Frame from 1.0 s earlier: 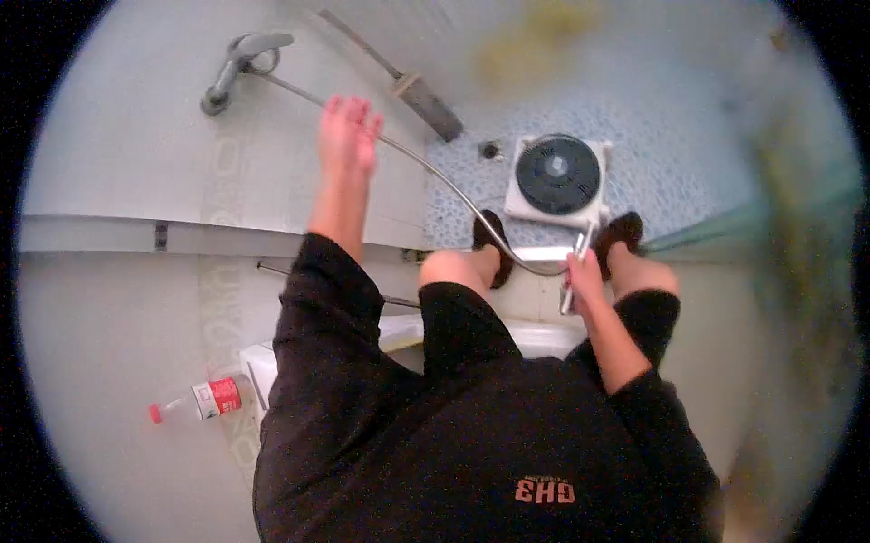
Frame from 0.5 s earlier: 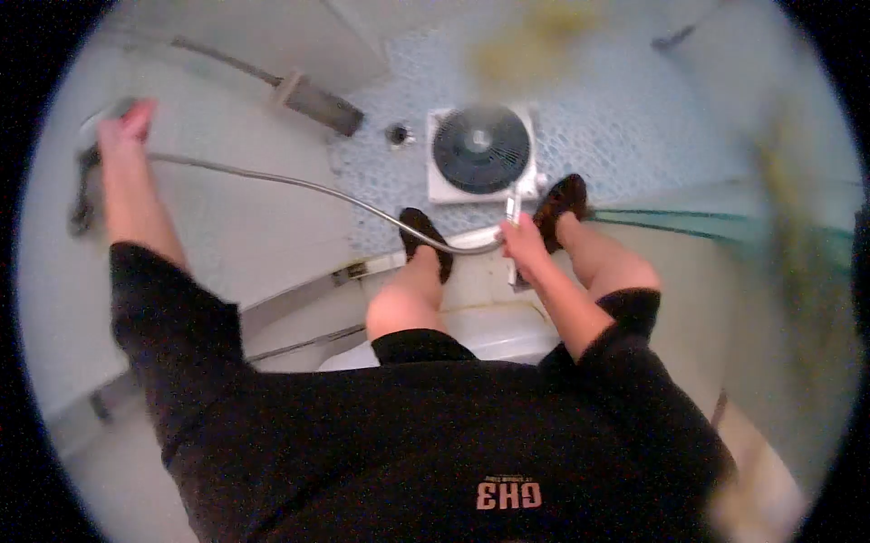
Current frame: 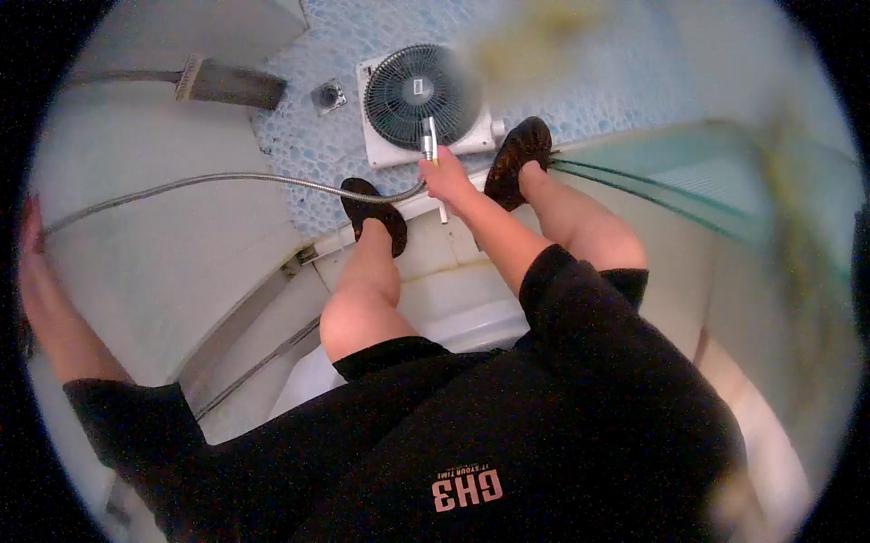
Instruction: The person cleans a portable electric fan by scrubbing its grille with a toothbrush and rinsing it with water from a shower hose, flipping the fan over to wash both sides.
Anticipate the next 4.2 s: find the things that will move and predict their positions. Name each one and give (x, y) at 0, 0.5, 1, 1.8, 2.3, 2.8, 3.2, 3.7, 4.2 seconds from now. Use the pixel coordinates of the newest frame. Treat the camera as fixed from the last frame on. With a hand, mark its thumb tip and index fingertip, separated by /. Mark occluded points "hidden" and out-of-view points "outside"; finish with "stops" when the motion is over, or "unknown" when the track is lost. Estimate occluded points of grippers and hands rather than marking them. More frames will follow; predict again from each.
metal shower hose with nozzle: (428, 144) (422, 144) (420, 141) (392, 148) (373, 152) (378, 146) (377, 144) (386, 140) (383, 138)
white toothbrush: (438, 170) (431, 165) (429, 161) (417, 138) (387, 118) (397, 119) (401, 107) (414, 127) (467, 113)
right hand: (422, 162)/(427, 158) (414, 157)/(421, 157) (413, 154)/(416, 157) (410, 130)/(403, 138) (404, 127)/(391, 112) (413, 122)/(399, 110) (414, 120)/(402, 104) (423, 129)/(423, 122) (459, 128)/(473, 114)

